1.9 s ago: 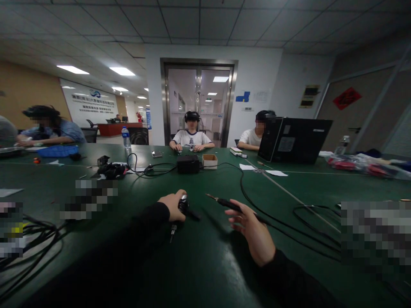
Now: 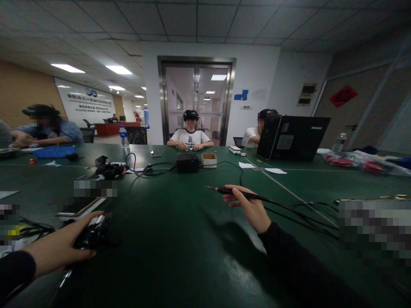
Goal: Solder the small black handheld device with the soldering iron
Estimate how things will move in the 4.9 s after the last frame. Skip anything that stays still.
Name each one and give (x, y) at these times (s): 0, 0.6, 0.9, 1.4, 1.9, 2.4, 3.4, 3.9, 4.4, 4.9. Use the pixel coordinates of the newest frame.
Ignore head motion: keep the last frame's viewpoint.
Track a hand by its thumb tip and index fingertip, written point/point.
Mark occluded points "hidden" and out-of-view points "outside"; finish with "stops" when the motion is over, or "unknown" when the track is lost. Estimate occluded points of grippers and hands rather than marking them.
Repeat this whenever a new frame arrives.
black corded soldering iron: (234, 192) (232, 189) (235, 190) (237, 191) (235, 189) (229, 195) (225, 197) stops
small black handheld device with metal tip: (89, 237) (159, 216) (196, 205) (205, 203) stops
left hand: (94, 244)/(101, 214) (165, 224)/(164, 198) (201, 214)/(196, 191) (212, 201)/(200, 183) (204, 183)/(203, 191) (199, 187)/(203, 183) stops
right hand: (233, 187)/(226, 187) (222, 184)/(226, 183) (227, 185)/(230, 187) (228, 184)/(230, 186) (227, 187)/(229, 188) (222, 192)/(223, 193) (218, 195)/(218, 194) stops

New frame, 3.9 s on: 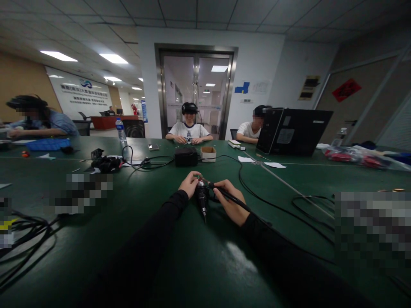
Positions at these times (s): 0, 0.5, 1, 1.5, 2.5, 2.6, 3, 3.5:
black corded soldering iron: (222, 191) (225, 190) (224, 191) (226, 190) (225, 190) (226, 190) (229, 189) (232, 189)
left hand: (198, 181)/(200, 175) (198, 181)/(201, 175) (198, 181)/(201, 175) (198, 180)/(201, 175) (198, 181)/(201, 175) (198, 181)/(201, 175) (197, 179)/(200, 177) (210, 190)/(198, 180)
right hand: (215, 189)/(215, 188) (217, 188)/(217, 187) (215, 189)/(215, 188) (218, 188)/(217, 187) (218, 187)/(218, 187) (218, 187)/(218, 187) (221, 186)/(221, 186) (223, 185)/(219, 183)

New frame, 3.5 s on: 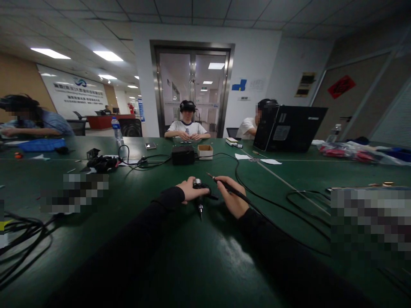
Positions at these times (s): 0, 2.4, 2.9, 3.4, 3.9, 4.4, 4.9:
black corded soldering iron: (227, 187) (225, 188) (224, 188) (225, 187) (222, 186) (217, 184) (212, 188)
small black handheld device with metal tip: (198, 193) hidden (148, 209) (194, 193) stops
right hand: (219, 182)/(215, 180) (216, 184)/(212, 183) (216, 183)/(211, 182) (217, 183)/(214, 183) (212, 181)/(209, 181) (208, 178)/(205, 178) (205, 185)/(200, 183)

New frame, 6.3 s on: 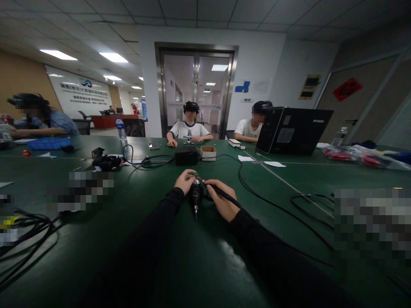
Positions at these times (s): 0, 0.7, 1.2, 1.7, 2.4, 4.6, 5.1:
black corded soldering iron: (218, 190) (218, 189) (218, 190) (218, 190) (225, 185) (223, 179) (223, 179)
left hand: (195, 179)/(195, 174) (194, 178)/(195, 174) (195, 179)/(195, 174) (196, 178)/(195, 174) (143, 171)/(144, 172) (79, 178)/(80, 176) (113, 184)/(114, 185)
right hand: (209, 186)/(204, 185) (210, 185)/(206, 184) (210, 186)/(205, 184) (210, 186)/(206, 185) (216, 180)/(212, 180) (216, 174)/(212, 175) (216, 173)/(212, 175)

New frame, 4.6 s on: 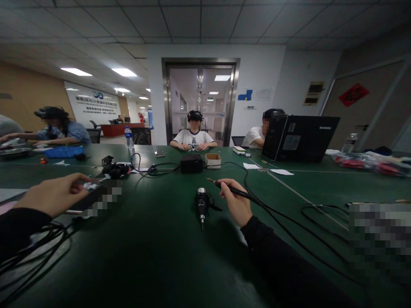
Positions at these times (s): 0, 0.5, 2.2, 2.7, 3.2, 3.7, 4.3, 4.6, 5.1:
black corded soldering iron: (229, 188) (229, 188) (236, 191) (234, 193) (231, 192) (237, 192) (235, 192) (233, 193) (226, 196)
small black handheld device with metal tip: (202, 204) (202, 204) (146, 216) (166, 211) (184, 207) (199, 203) (204, 202) stops
left hand: (92, 186)/(92, 184) (122, 192)/(122, 193) (153, 221)/(152, 199) unknown
right hand: (222, 183)/(218, 183) (222, 182)/(218, 183) (227, 185)/(223, 187) (224, 187)/(221, 188) (222, 186)/(218, 188) (228, 186)/(225, 187) (225, 187)/(221, 188) (223, 189)/(220, 189) (219, 194)/(214, 192)

